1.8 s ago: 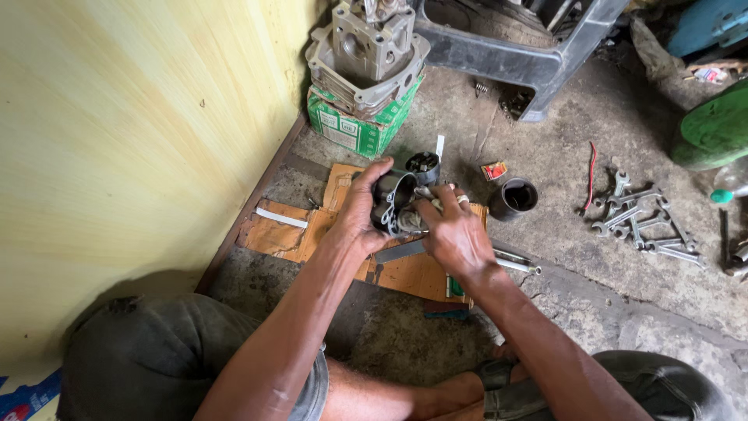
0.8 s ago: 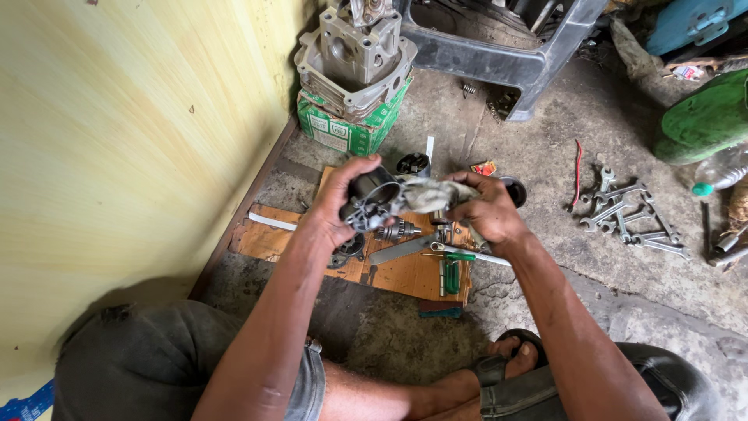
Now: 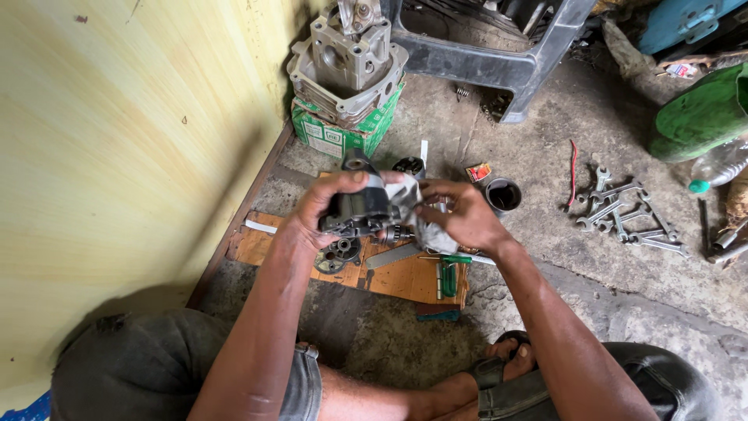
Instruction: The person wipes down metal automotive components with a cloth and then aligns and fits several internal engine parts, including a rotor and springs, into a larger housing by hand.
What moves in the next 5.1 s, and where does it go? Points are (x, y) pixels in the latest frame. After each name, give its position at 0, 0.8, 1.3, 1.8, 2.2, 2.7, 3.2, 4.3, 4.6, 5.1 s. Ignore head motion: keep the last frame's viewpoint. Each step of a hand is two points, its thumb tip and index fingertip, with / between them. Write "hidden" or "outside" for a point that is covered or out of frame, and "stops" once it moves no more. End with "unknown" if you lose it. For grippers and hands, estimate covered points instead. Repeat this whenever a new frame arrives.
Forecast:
black and silver starter motor housing: (360, 201) (352, 185) (372, 207) (390, 197) (397, 217) (388, 199) (408, 206) (407, 201) (394, 196) (345, 185)
dirty grey-white cloth: (421, 213) (418, 212) (395, 217) (392, 256) (401, 245) (381, 240) (403, 232) (409, 222) (387, 236) (411, 210)
left hand: (357, 183)/(397, 182) (346, 149)/(359, 164) (380, 170)/(394, 188) (383, 192)/(415, 183) (414, 196)/(411, 222) (375, 177)/(410, 177) (395, 172)/(408, 200) (416, 201)/(398, 189) (380, 186)/(405, 189) (331, 163)/(340, 162)
right hand: (421, 215)/(416, 201) (450, 186)/(428, 181) (410, 257)/(405, 241) (383, 274)/(373, 223) (405, 266)/(398, 248) (379, 253)/(364, 233) (404, 252)/(402, 233) (420, 234)/(415, 224) (393, 249)/(376, 233) (417, 229)/(400, 220)

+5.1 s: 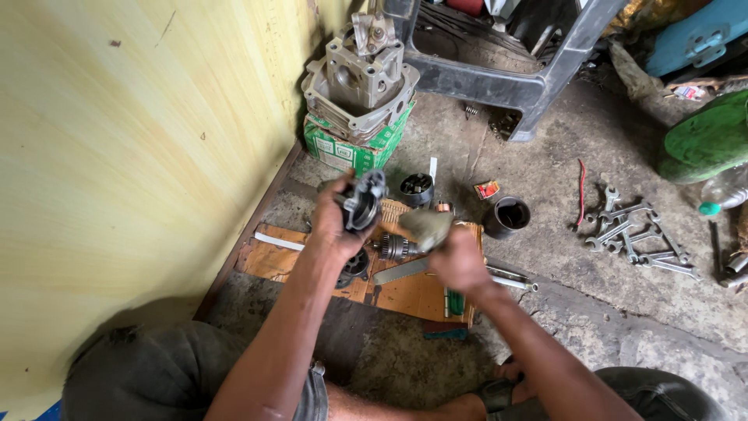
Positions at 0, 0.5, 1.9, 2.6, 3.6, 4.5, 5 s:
black and silver starter motor housing: (361, 201) (382, 213) (376, 184) (424, 211) (416, 203) (402, 201) (396, 196)
dirty grey-white cloth: (427, 227) (401, 223) (467, 221) (452, 223) (423, 244) (452, 216) (428, 231)
left hand: (348, 180)/(357, 178) (383, 176)/(408, 183) (340, 166)/(376, 177) (428, 199)/(418, 205) (428, 218)/(436, 208) (431, 206)/(417, 221) (420, 198)/(415, 203)
right hand: (432, 246)/(415, 237) (424, 266)/(419, 259) (474, 210)/(476, 209) (431, 270)/(428, 239) (445, 253)/(424, 226) (413, 261)/(426, 255) (422, 243)/(418, 253)

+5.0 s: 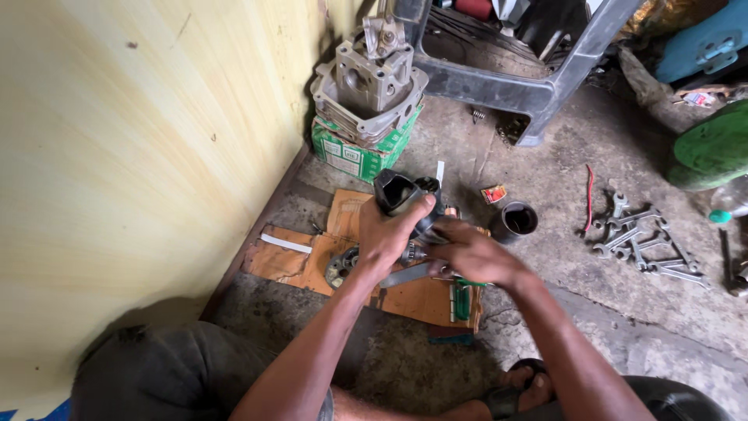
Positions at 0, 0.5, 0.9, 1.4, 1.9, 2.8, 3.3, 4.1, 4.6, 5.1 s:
black and silver starter motor housing: (403, 199) (420, 215) (436, 238) (422, 232) (440, 253) (442, 257) (435, 266) (430, 263) (474, 229) (414, 230)
dirty grey-white cloth: (435, 234) (442, 191) (460, 219) (466, 213) (454, 218) (449, 224) (438, 230) (435, 215) (465, 205) (431, 206)
left hand: (427, 201)/(422, 206) (451, 233)/(431, 208) (441, 273)/(439, 240) (439, 258)/(435, 230) (452, 270)/(458, 242) (449, 268)/(461, 244) (456, 262)/(451, 233) (418, 201)/(484, 253) (339, 161)/(415, 166) (414, 200)/(420, 211)
right hand: (429, 246)/(424, 256) (448, 212)/(437, 217) (485, 236)/(460, 229) (483, 195)/(465, 178) (435, 220)/(429, 214) (448, 211)/(438, 213) (433, 236)/(421, 229) (437, 225)/(430, 204) (486, 200)/(480, 192) (444, 209)/(439, 193)

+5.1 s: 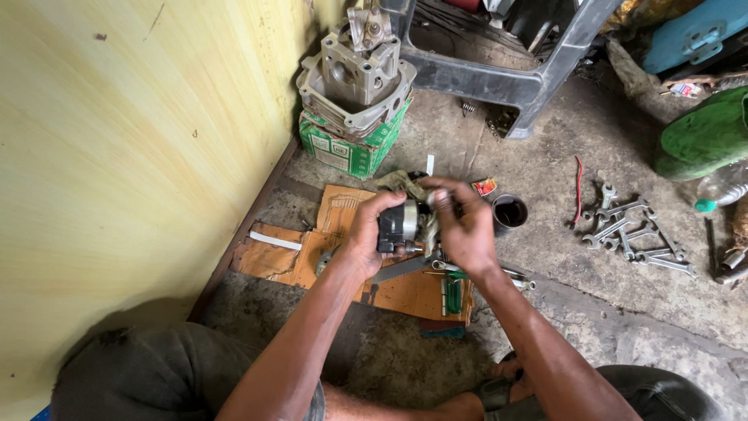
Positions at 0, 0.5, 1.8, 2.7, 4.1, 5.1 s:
black and silver starter motor housing: (401, 226) (402, 234) (386, 198) (430, 213) (377, 197) (386, 209)
dirty grey-white cloth: (418, 201) (416, 211) (466, 206) (471, 264) (498, 292) (510, 261)
brown and teal sandpaper strip: (443, 329) (443, 329) (443, 329) (443, 329) (443, 329) (420, 230)
left hand: (400, 195)/(407, 207) (405, 205)/(414, 222) (366, 177)/(423, 188) (400, 198)/(444, 232) (356, 183)/(367, 182) (373, 199)/(381, 191)
right hand: (431, 204)/(427, 189) (426, 214)/(412, 195) (477, 189)/(451, 169) (423, 250)/(415, 177) (475, 272)/(474, 269) (427, 231)/(426, 209)

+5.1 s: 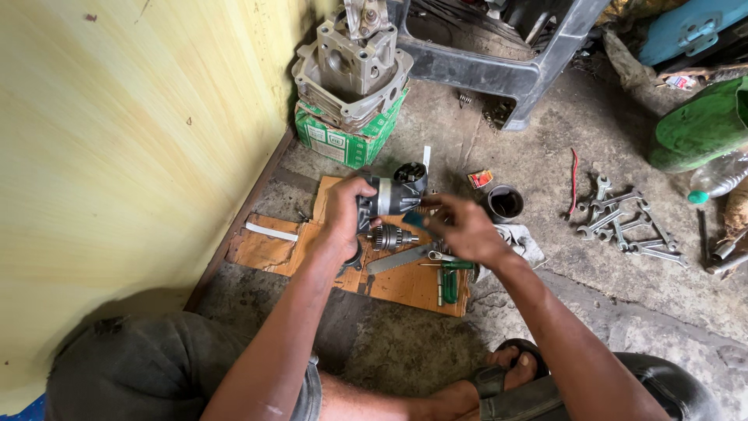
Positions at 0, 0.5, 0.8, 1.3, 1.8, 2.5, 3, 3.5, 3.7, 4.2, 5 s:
black and silver starter motor housing: (383, 199) (404, 217) (402, 218) (390, 212) (389, 214) (393, 213) (392, 215) (396, 213) stops
brown and teal sandpaper strip: (417, 219) (439, 196) (422, 209) (401, 229) (396, 241) (407, 233) (408, 240) (412, 238) (412, 237) (418, 238) (435, 219)
left hand: (370, 188)/(378, 181) (392, 210)/(404, 187) (393, 213)/(409, 194) (388, 210)/(394, 206) (391, 212)/(397, 201) (392, 214)/(393, 215) (394, 211)/(393, 213) (397, 216)/(415, 198) (393, 218)/(409, 197) (387, 226)/(416, 191) (389, 230)/(416, 189)
right hand: (424, 221)/(423, 199) (449, 194)/(431, 196) (436, 213)/(417, 199) (405, 242)/(402, 223) (398, 261)/(395, 247) (417, 220)/(416, 209) (407, 263)/(400, 247) (404, 260)/(402, 243) (406, 273)/(402, 253) (409, 261)/(408, 244) (424, 220)/(424, 212)

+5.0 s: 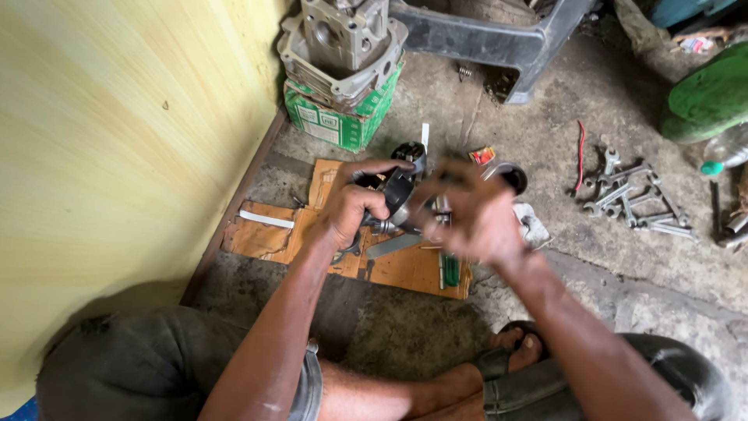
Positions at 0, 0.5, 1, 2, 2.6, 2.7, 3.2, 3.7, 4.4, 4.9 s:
black and silver starter motor housing: (394, 196) (394, 198) (389, 195) (385, 208) (394, 213) (385, 210) (384, 210) (389, 211) (388, 205) (390, 203)
brown and teal sandpaper strip: (425, 201) (430, 196) (415, 199) (410, 213) (423, 199) (408, 215) (410, 211) (423, 205) (421, 200) (426, 194)
left hand: (381, 214)/(408, 169) (378, 209)/(404, 169) (377, 199)/(395, 181) (395, 176)/(399, 190) (397, 185)/(394, 198) (397, 183)/(395, 196) (395, 182)/(397, 191) (386, 188)/(396, 191) (383, 193)/(401, 170) (372, 203)/(401, 171)
right hand: (417, 202)/(417, 193) (413, 207)/(421, 186) (409, 219)/(400, 199) (408, 238)/(403, 220) (418, 201)/(426, 181) (404, 243)/(402, 225) (403, 232)/(400, 218) (418, 209)/(421, 193) (418, 202)/(420, 192) (420, 202)/(421, 189)

